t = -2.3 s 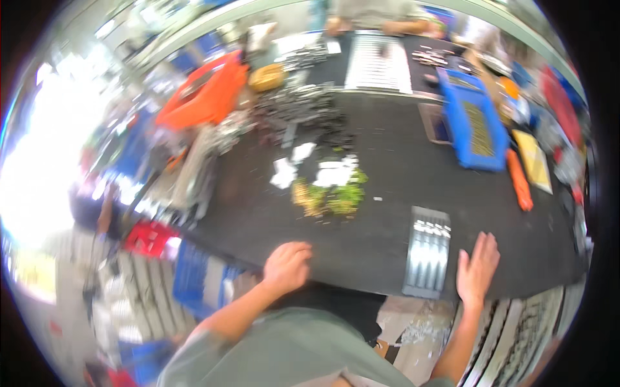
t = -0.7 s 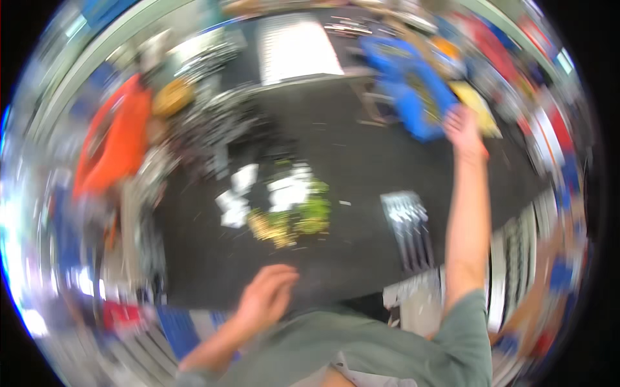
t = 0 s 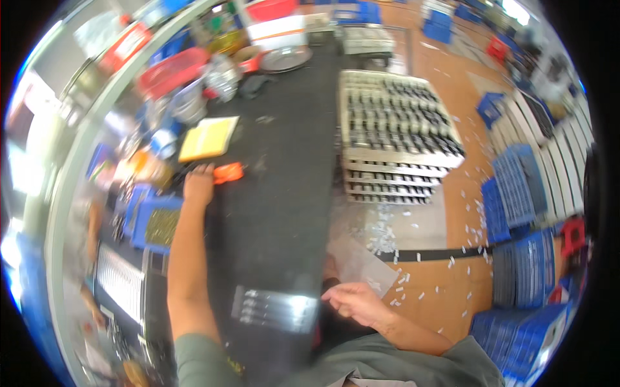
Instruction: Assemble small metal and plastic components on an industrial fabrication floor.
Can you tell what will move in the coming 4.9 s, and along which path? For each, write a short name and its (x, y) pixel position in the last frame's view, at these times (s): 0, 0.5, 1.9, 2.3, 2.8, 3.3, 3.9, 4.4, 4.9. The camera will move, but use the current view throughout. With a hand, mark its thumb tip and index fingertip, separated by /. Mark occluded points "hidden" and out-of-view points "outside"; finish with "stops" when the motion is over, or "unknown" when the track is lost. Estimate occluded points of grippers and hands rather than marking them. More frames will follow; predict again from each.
orange electric screwdriver: (219, 174) (178, 223) (230, 348) (234, 355) (234, 351) (220, 371) (233, 353) (234, 359) (233, 382)
left hand: (206, 181)/(209, 165) (222, 233)/(198, 199) (209, 382)/(245, 324) outside/(253, 326) (217, 384)/(250, 326) outside/(221, 351) (217, 384)/(252, 322) outside/(250, 324) outside/(244, 362)
right hand: (333, 291)/(324, 296) (330, 294)/(318, 302) (327, 337)/(314, 339) (323, 335)/(311, 337) (315, 332)/(313, 336) (307, 342)/(299, 346) (322, 327)/(308, 330) (322, 323)/(313, 332) (307, 333)/(300, 337)

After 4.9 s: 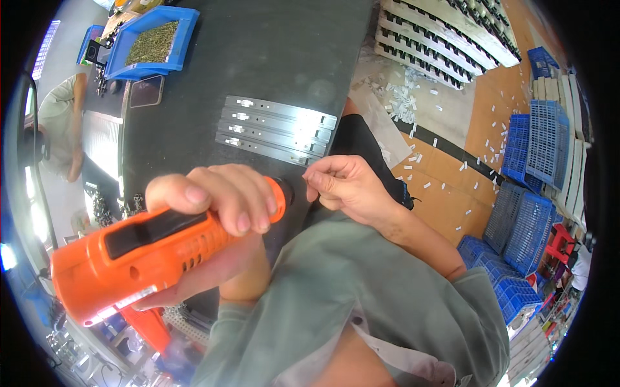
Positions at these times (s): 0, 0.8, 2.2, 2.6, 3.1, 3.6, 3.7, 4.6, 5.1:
orange electric screwdriver: (165, 247) (178, 198) (170, 190) (185, 159) (192, 162) (184, 140) (169, 168) (192, 124) (187, 132)
handful of small brass screws: hidden (343, 176) hidden (341, 171) (340, 172) (343, 170) (344, 169) (348, 165) (347, 162)
left hand: (143, 319)/(194, 192) (149, 275)/(202, 122) (107, 260)/(186, 116) (150, 240)/(228, 95) (164, 249)/(237, 98) (133, 216)/(215, 75) (112, 232)/(198, 84) (130, 199)/(242, 56) (154, 213)/(251, 65)
right hand: (315, 174)/(303, 179) (340, 159)/(314, 161) (329, 152)/(307, 165) (339, 161)/(313, 161) (339, 163)/(311, 163) (330, 150)/(322, 158) (329, 151)/(322, 161) (352, 131)/(327, 156) (346, 132)/(323, 158)

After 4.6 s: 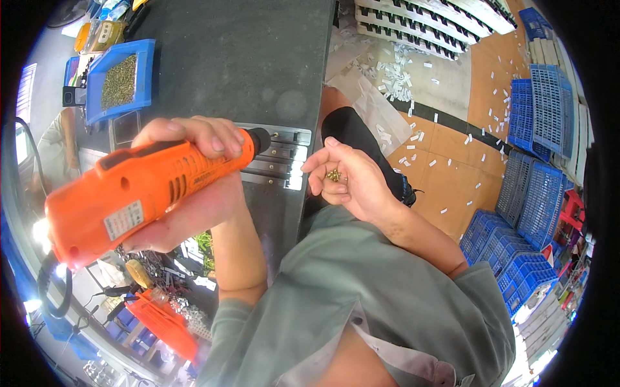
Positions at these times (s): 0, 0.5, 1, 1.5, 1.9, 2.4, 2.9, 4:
orange electric screwdriver: (153, 191) (149, 202) outside (154, 6) stops
bunch of metal slide rails: (266, 159) (266, 159) (266, 159) (252, 151) (272, 143) (267, 150) (322, 201) outside
handful of small brass screws: (333, 176) (332, 172) (372, 151) (183, 51) hidden hidden hidden hidden
left hand: (122, 270)/(169, 121) (143, 279)/(184, 124) outside (230, 136)/(210, 109) (256, 160)/(247, 97) (242, 163)/(241, 117) (311, 232)/(294, 202) outside
right hand: (333, 140)/(310, 170) (327, 140)/(306, 171) (369, 125)/(351, 139) (166, 36)/(163, 48) (112, 50)/(141, 32) (461, 206)/(454, 200) (307, 185)/(288, 185) (504, 122)/(499, 122)

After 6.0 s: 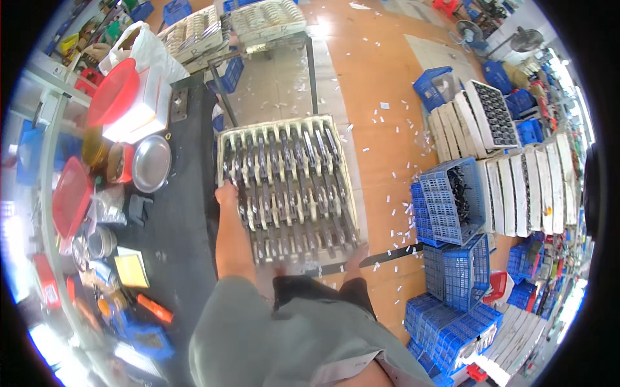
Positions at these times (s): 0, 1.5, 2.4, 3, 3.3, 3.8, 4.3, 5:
empty white molded tray: (268, 19) (268, 19) outside (322, 27) (325, 135) (305, 187) (286, 176) (286, 176)
left hand: (243, 173)/(251, 183) (353, 116)/(361, 123) (420, 108)/(426, 112) (396, 63)/(379, 97) (392, 140)/(392, 173) (451, 172)/(449, 172) (457, 201)/(456, 198) (410, 320)/(408, 316)
right hand: (382, 285)/(389, 281) (380, 59)/(381, 63) (373, 14)/(372, 13) (354, 12)/(344, 17) (352, 72)/(345, 80) (336, 118)/(335, 117) (333, 111)/(319, 105) (272, 320)/(249, 325)

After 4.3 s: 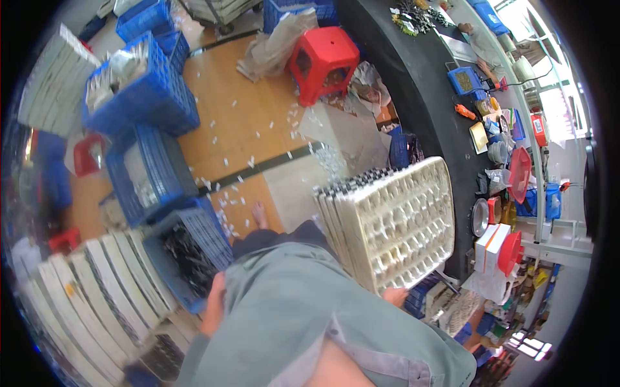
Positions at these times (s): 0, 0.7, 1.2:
left hand: (234, 263)/(233, 265) (246, 123)/(247, 126) (320, 39)/(321, 42)
right hand: (390, 286)/(399, 286) (402, 111)/(418, 103) (392, 71)/(407, 71)

